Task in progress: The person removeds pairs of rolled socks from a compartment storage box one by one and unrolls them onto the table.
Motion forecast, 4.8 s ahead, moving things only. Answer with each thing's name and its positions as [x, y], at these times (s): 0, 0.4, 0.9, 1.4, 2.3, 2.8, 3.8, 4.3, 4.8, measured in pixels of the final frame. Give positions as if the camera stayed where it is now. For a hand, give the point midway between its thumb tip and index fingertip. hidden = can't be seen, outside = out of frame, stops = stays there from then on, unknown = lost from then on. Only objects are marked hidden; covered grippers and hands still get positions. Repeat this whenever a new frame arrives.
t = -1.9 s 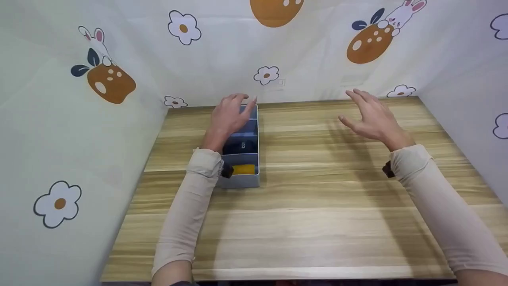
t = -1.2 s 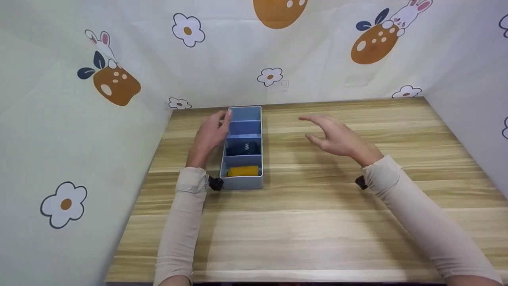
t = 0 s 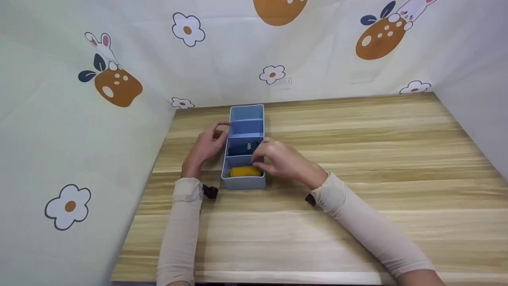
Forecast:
yellow sock with striped cuff: [244, 171] [244, 171] [242, 171] [242, 171] [243, 171] [242, 171] [242, 167] [245, 164] [249, 155]

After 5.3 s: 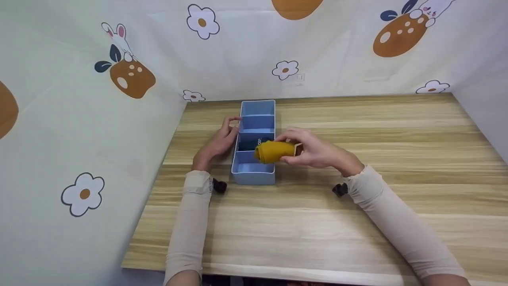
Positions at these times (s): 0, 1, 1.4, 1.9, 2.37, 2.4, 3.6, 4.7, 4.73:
yellow sock with striped cuff: [275, 151] [305, 159] [309, 164] [310, 164] [314, 161] [314, 161] [314, 162] stops
left hand: [236, 125] [236, 125] [236, 125] [250, 120] [313, 162] [315, 163] [309, 161] [304, 162] [304, 161]
right hand: [275, 155] [305, 162] [309, 166] [312, 166] [312, 166] [313, 166] [314, 159] stops

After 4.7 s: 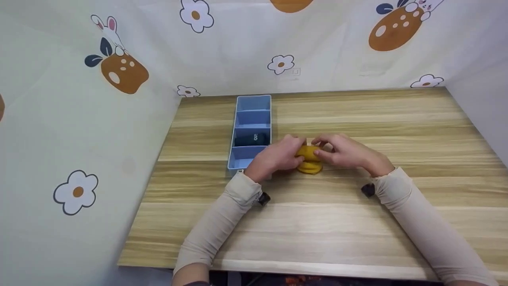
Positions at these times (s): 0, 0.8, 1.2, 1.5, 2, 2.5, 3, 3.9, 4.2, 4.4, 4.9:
left hand: [300, 156] [300, 152] [299, 150] [298, 148] [296, 146] [297, 143] [294, 144] [295, 140] [298, 138] stops
right hand: [310, 152] [311, 153] [311, 154] [312, 153] [312, 150] [313, 147] [312, 149] [312, 145] [312, 144] [313, 142] [312, 139]

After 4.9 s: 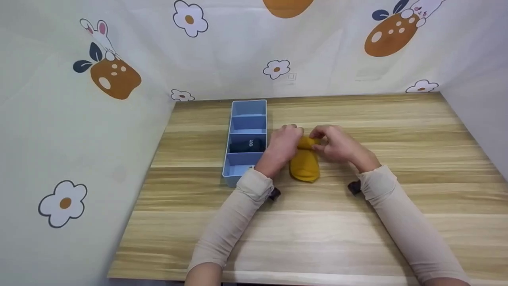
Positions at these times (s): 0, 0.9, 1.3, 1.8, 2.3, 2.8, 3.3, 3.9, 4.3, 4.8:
left hand: [294, 142] [295, 135] [296, 134] [295, 139] [294, 133] [296, 132] [294, 131] [296, 123] stops
right hand: [308, 145] [308, 140] [308, 141] [307, 138] [307, 137] [311, 133] [309, 132] [311, 127] stops

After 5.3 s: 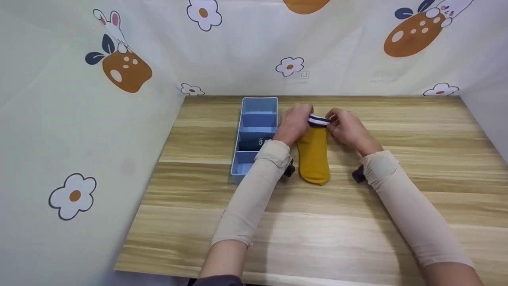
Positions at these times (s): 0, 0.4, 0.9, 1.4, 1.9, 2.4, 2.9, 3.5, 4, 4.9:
left hand: [304, 121] [307, 116] [307, 111] [308, 111] [307, 124] [310, 141] [299, 156] [298, 158] [304, 157] [313, 155]
right hand: [325, 125] [324, 123] [326, 116] [326, 117] [329, 116] [327, 117] [326, 118] [325, 118] [326, 113] [330, 111]

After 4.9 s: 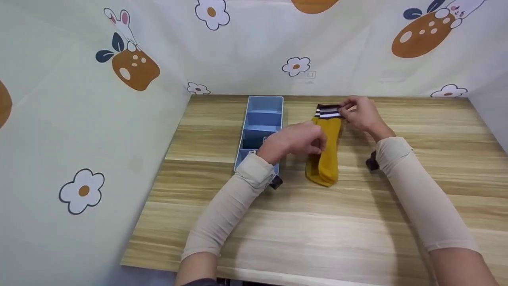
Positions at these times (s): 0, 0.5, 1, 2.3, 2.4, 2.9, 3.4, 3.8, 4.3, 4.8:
yellow sock with striped cuff: [329, 145] [339, 146] [348, 148] [354, 148] stops
left hand: [319, 155] [328, 162] [341, 166] [339, 169] [340, 170] [339, 160] [311, 130] [276, 125] [250, 125] [244, 125]
right hand: [336, 111] [346, 116] [354, 120] [355, 122] [355, 122] [351, 116] [309, 122] [281, 132] [263, 143] [263, 146]

